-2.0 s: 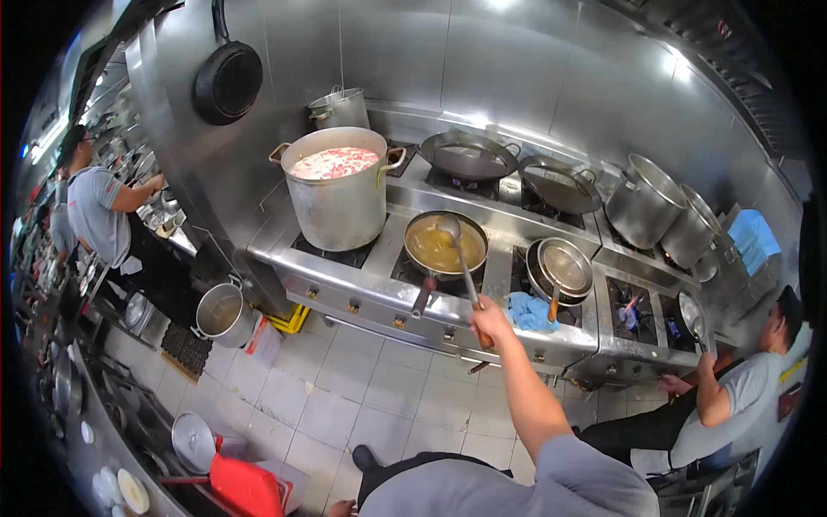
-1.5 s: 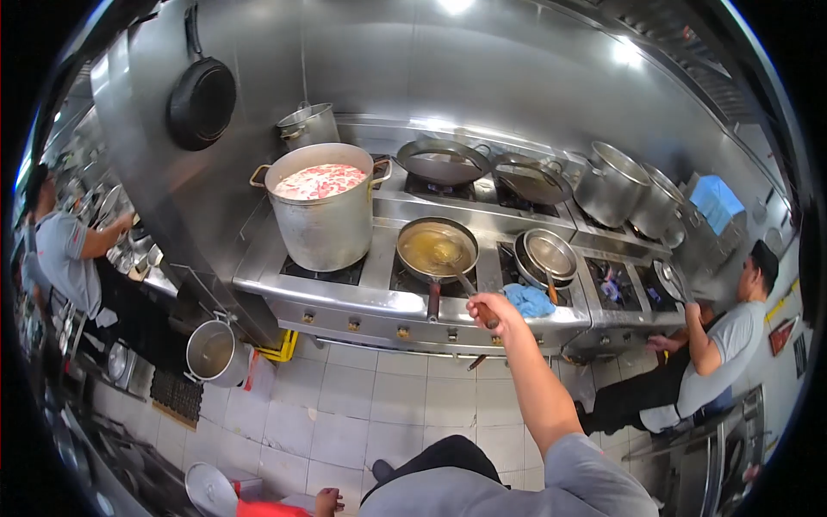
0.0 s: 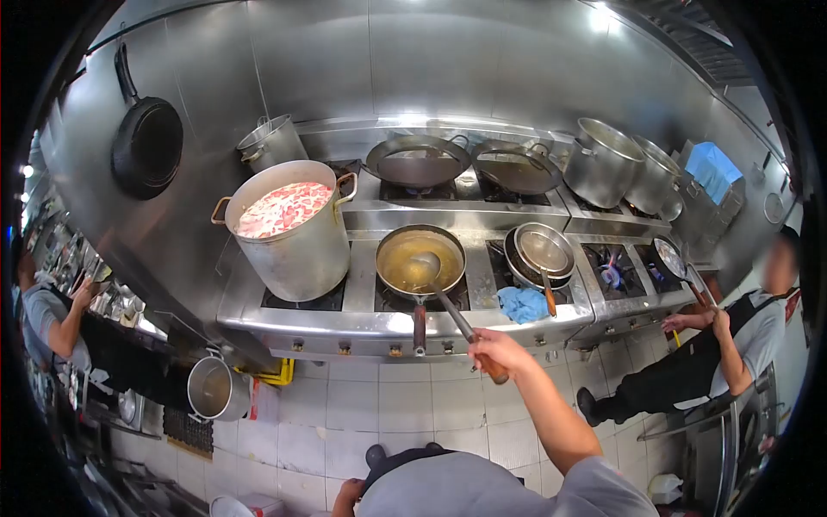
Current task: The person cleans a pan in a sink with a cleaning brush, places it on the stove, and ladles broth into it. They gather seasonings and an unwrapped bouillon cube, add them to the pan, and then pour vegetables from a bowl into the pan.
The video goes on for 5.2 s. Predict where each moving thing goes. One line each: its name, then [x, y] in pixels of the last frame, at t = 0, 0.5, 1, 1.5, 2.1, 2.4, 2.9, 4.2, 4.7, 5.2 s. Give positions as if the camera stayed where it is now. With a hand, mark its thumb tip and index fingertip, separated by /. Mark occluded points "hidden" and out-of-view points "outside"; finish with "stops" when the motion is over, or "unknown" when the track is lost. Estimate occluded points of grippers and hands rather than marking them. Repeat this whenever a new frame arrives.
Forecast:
metal ladle with wooden handle: [452, 311] [461, 304] [452, 310] [462, 296] [500, 287] [499, 295] stops
left hand: [365, 477]/[364, 478] [344, 443]/[343, 444] [338, 446]/[337, 448] [329, 451]/[329, 452] [350, 469]/[347, 469] [357, 448]/[355, 447] unknown
right hand: [471, 345]/[467, 339] [473, 342]/[476, 325] [464, 362]/[466, 338] [469, 368]/[482, 349] [499, 330]/[506, 314] [504, 362]/[510, 358] outside outside unknown

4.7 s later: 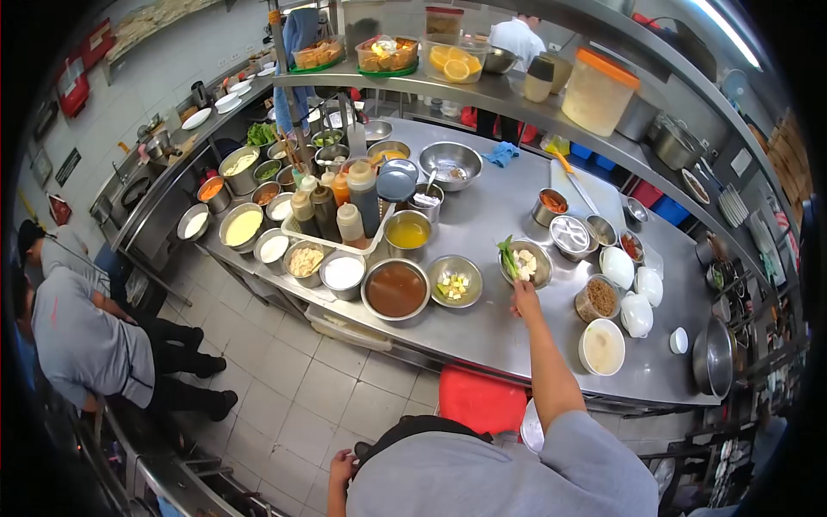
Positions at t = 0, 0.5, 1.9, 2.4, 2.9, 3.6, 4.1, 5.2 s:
small steel bowl: [525, 264] [525, 270] [529, 258] [398, 270] [289, 468] [253, 510] [245, 478] [243, 467]
left hand: [354, 454]/[351, 446] [346, 471]/[345, 468] [343, 465]/[342, 461] [340, 475]/[338, 472] [271, 502]/[274, 498] outside [262, 496]/[261, 497] [261, 488]/[261, 491]
right hand: [515, 279]/[519, 279] [542, 282]/[547, 287] [532, 272]/[528, 270] [426, 285]/[420, 272] [301, 454]/[298, 449] [248, 478]/[255, 472] [310, 384]/[319, 380] [280, 387]/[284, 381]

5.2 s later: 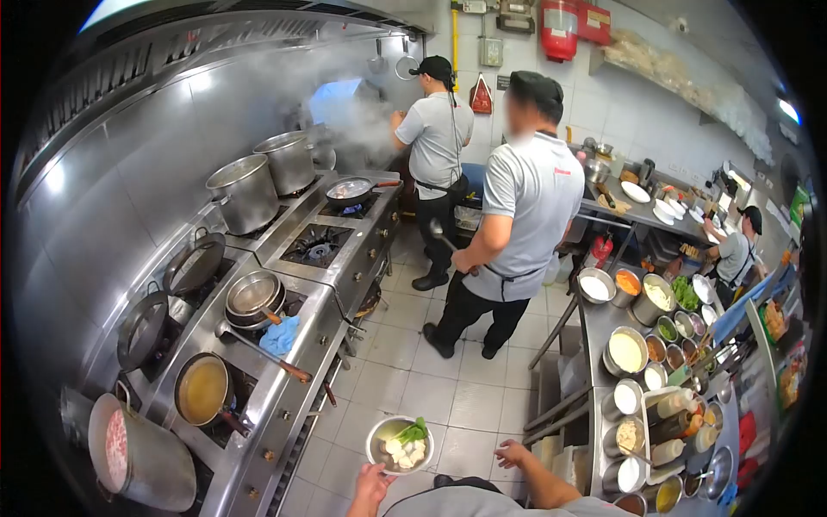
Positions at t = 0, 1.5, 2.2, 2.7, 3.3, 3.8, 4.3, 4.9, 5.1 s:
small steel bowl: [401, 445] [164, 378] [310, 451] [385, 477] [428, 482] [419, 488] [393, 488] [400, 444] [376, 421]
left hand: [382, 463]/[376, 460] [159, 399]/[159, 402] [283, 468]/[284, 469] [231, 425]/[249, 422] [222, 413]/[233, 409] [335, 491]/[343, 492] [360, 493]/[362, 491] [371, 454]/[367, 453] [351, 436]/[349, 437]
right hand: [492, 449]/[496, 447] [474, 425]/[475, 426] [342, 461]/[340, 458] [405, 492]/[401, 484] [446, 497]/[444, 492] [439, 500]/[436, 494] [415, 499]/[413, 496] [488, 511]/[491, 513] [506, 501]/[508, 503]

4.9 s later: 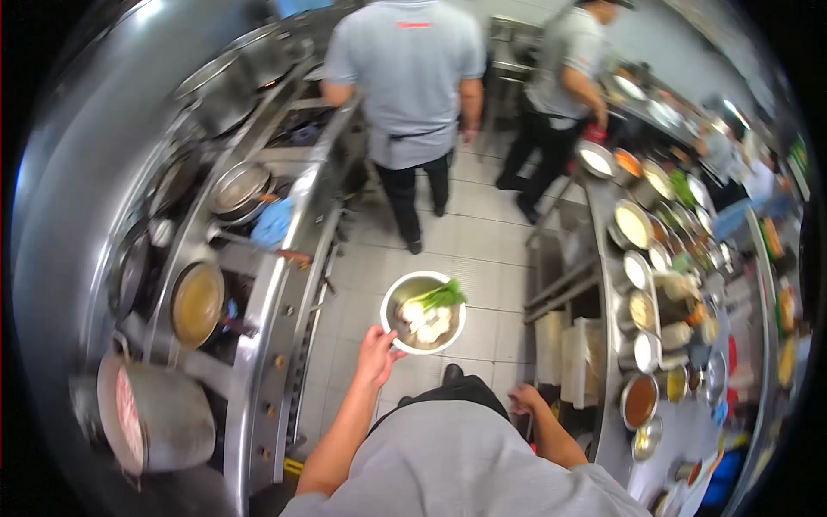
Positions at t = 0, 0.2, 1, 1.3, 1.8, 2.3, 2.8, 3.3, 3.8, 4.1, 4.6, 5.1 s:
small steel bowl: [423, 313] [400, 287] [150, 289] [146, 289] [161, 294] [147, 288] [375, 287] [526, 344] [561, 430] [573, 505] [609, 508] [686, 426]
left hand: [392, 330]/[388, 329] [371, 310]/[369, 311] [156, 324]/[160, 329] [151, 313]/[153, 323] [166, 310]/[164, 308] [155, 315]/[157, 318] [344, 307]/[341, 315] [455, 348]/[455, 351] [431, 341]/[427, 341] [450, 344]/[447, 344] [448, 354]/[445, 354] [451, 384]/[445, 382]
right hand: [507, 391]/[510, 393] [523, 380]/[524, 382] [487, 342]/[488, 343] [492, 353]/[491, 354] [465, 349]/[466, 352] [476, 359]/[477, 362] [457, 313]/[453, 318] [541, 358]/[539, 355] [568, 439]/[568, 431] [559, 507]/[560, 503] [605, 516]/[599, 513] [637, 480]/[636, 480]

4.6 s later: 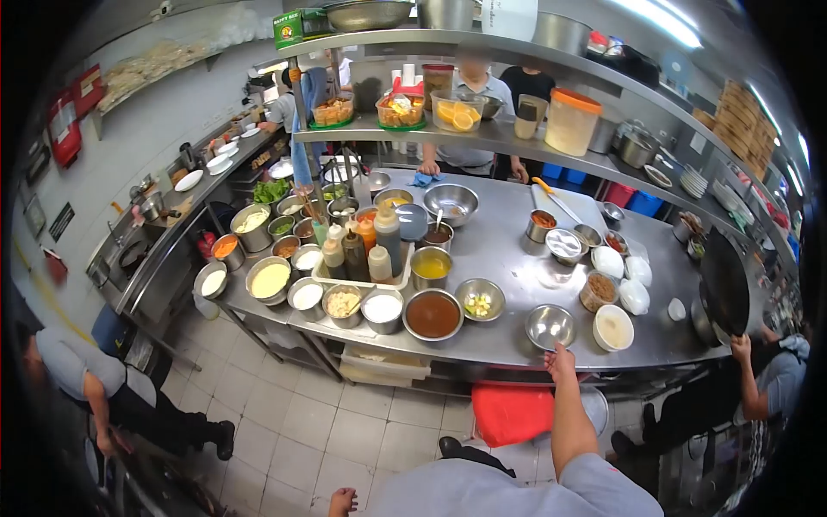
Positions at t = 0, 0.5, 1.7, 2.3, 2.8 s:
small steel bowl: [550, 328] [485, 241] stops
left hand: [354, 487]/[354, 488] [386, 485]/[386, 488] [368, 467]/[368, 470] [373, 515]/outside [359, 516]/outside
right hand: [557, 338]/[551, 344] [525, 304]/[525, 303] [503, 155]/[505, 146] [483, 142]/[485, 129] [480, 148]/[481, 127]

